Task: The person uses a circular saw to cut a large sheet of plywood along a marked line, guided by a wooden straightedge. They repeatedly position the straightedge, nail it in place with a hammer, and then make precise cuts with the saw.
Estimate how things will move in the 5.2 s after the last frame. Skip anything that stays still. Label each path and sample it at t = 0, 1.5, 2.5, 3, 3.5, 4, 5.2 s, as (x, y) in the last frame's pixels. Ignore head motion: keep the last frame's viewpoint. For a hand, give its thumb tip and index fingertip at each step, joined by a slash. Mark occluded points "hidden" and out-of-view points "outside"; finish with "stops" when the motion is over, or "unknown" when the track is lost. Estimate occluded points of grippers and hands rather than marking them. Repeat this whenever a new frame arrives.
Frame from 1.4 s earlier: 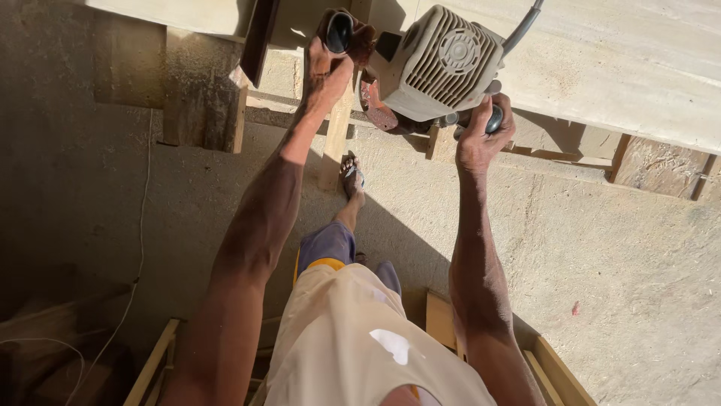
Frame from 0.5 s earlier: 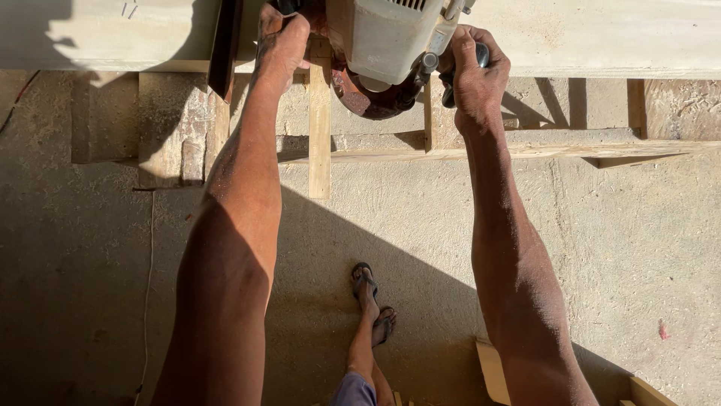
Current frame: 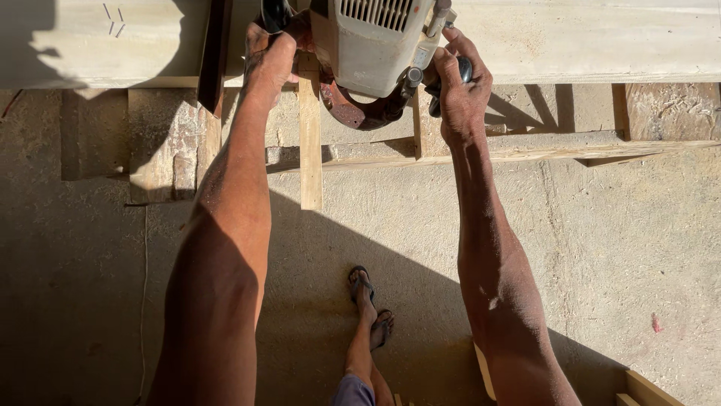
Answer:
gray electric router with black handles: (374, 51) (369, 43) (371, 36) (370, 30) (368, 23) (367, 15) outside
left hand: (296, 35)/(280, 23) (290, 35)/(275, 25) (296, 23)/(290, 11) (295, 18)/(291, 6) (294, 10)/(290, 3) outside outside
right hand: (442, 54)/(444, 29) (439, 35)/(436, 13) (440, 25)/(440, 4) (441, 18)/outside (438, 7)/outside outside outside

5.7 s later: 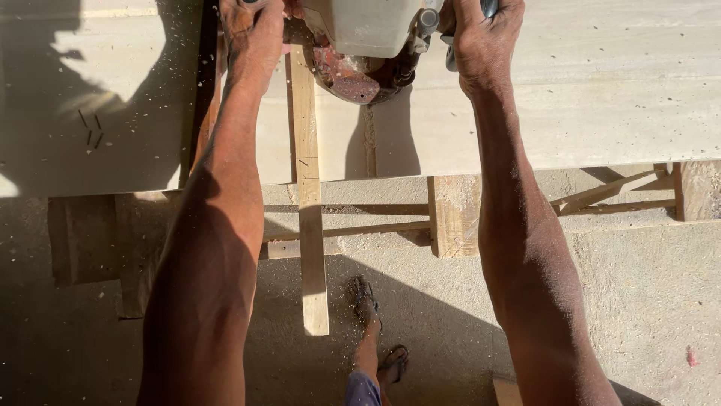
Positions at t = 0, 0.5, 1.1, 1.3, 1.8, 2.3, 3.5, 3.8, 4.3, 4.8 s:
gray electric router with black handles: (366, 29) outside outside outside outside outside outside outside outside outside
right hand: outside/(453, 14) outside outside outside outside outside outside outside outside outside

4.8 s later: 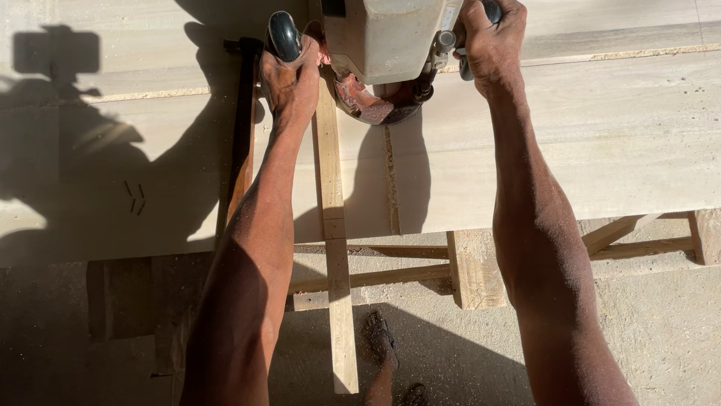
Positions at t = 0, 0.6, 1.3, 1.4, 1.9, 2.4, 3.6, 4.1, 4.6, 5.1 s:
gray electric router with black handles: (389, 43) (393, 84) (400, 200) (397, 199) (404, 241) (457, 214) outside outside stops
claw hammer with wooden handle: (243, 135) (243, 135) (243, 135) (243, 135) (243, 135) (243, 135) (243, 135) (250, 149) (433, 91) (376, 325)
long wooden straightedge strip: (333, 220) (333, 220) (333, 220) (333, 220) (333, 220) (333, 220) (333, 220) (333, 220) (341, 190) (345, 208)
left hand: (317, 41)/(312, 47) (316, 80)/(314, 82) (319, 204)/(314, 204) (320, 211)/(314, 213) (330, 247)/(321, 246) (375, 210)/(361, 214) (300, 198)/(277, 189) (289, 238)/(273, 254) (348, 254)/(343, 251) (353, 240)/(354, 237)
right hand: outside/(460, 25) (473, 45)/(467, 64) (478, 176)/(469, 196) (474, 178)/(478, 185) (469, 200)/(465, 232) (484, 224)/(487, 209) outside (331, 182)/(294, 148) (349, 86)/(354, 87) (364, 271)/(366, 269)

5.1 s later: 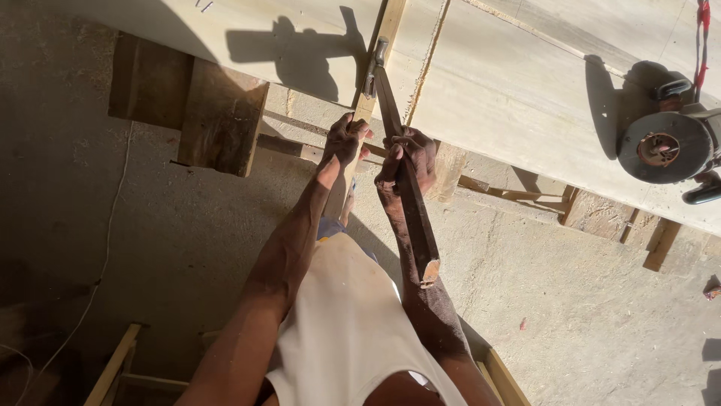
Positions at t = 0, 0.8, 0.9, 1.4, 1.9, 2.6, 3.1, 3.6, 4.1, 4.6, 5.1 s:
claw hammer with wooden handle: (403, 164) (436, 71) (412, 139) outside outside outside (581, 64) (521, 94) (480, 71) (456, 51) (562, 77)
long wooden straightedge strip: (367, 96) (387, 76) (393, 46) (397, 30) (403, 25) (393, 19) outside outside outside outside outside
left hand: (366, 123)/(364, 123) (384, 111)/(369, 97) (382, 114)/(362, 100) (374, 133)/(356, 124) (373, 143)/(363, 135) (364, 141)/(351, 134) outside outside outside outside outside
right hand: (407, 130)/(406, 131) (411, 56)/(407, 67) (397, 97)/(397, 101) outside outside outside (567, 91)/(583, 71) (535, 110)/(550, 98) (479, 56)/(468, 59) (448, 44)/(453, 4) (555, 62)/(576, 39)

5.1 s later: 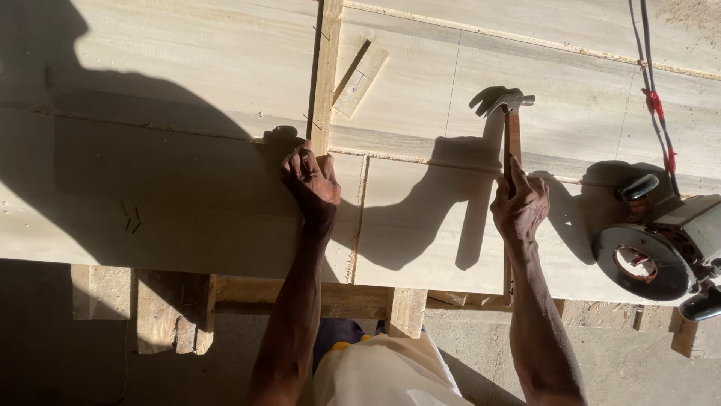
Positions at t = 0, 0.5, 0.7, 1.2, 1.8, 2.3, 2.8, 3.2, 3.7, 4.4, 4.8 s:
claw hammer with wooden handle: (513, 186) (516, 165) stops
long wooden straightedge strip: (323, 96) (344, 88) (365, 94) (392, 99) (393, 103) (396, 101) (396, 102) (395, 106) stops
small wooden spacer block: (360, 79) (375, 89) (412, 91) (457, 58) (455, 56) (456, 55) (456, 56) (455, 58) (447, 148) stops
left hand: (330, 153)/(310, 139) (346, 160)/(330, 146) (360, 162)/(349, 149) (389, 153)/(377, 137) (392, 162)/(384, 145) (395, 160)/(388, 148) (396, 158)/(395, 152) (392, 156)/(391, 152) (389, 148)/(382, 146) (395, 151)/(386, 144) (392, 156)/(384, 145)
right hand: (501, 175)/(516, 153) (386, 74)/(368, 44) (426, 100)/(432, 72) (456, 72)/(464, 58) (461, 66)/(465, 55) (464, 66)/(466, 55) (462, 65)/(465, 52) (461, 62)/(465, 51) (448, 144)/(454, 136) stops

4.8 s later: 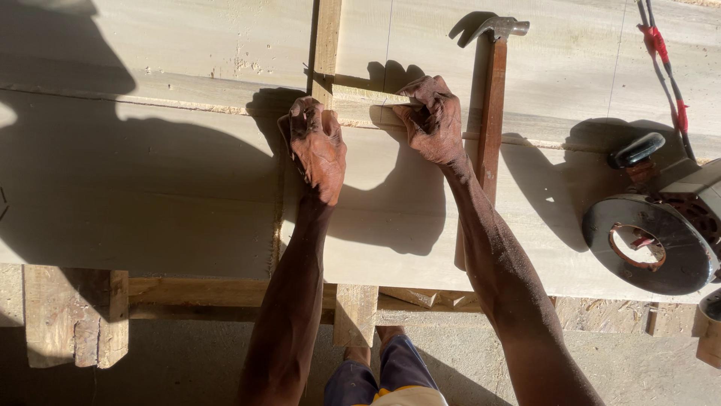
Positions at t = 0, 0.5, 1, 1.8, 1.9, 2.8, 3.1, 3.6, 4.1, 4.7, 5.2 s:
claw hammer with wooden handle: (491, 135) (491, 135) (491, 135) (491, 135) (491, 135) (396, 150) (393, 128) (504, 115) stops
long wooden straightedge strip: (324, 65) (324, 67) (323, 64) (322, 56) (322, 53) (330, 34) (332, 70) (332, 52) (325, 117) (326, 114) (322, 126)
small wooden spacer block: (371, 96) (370, 97) (372, 96) (374, 90) (387, 64) (371, 17) (371, 17) (371, 17) outside outside outside
left hand: (333, 123)/(320, 108) (334, 116)/(319, 104) (333, 114)/(318, 103) (329, 108)/(318, 104) (327, 114)/(318, 106) (340, 141)/(326, 116) (344, 128)/(327, 112) (337, 111)/(318, 101) (356, 52)/(321, 21) (351, 50)/(322, 21) (349, 52)/(319, 25)
right hand: (398, 108)/(405, 94) (397, 108)/(404, 95) (395, 107)/(400, 94) (395, 102)/(401, 85) (413, 94)/(426, 65) (395, 148)/(383, 97) (391, 148)/(387, 72) (457, 92)/(480, 63) (420, 49)/(420, 13) (428, 13)/outside (422, 12)/outside

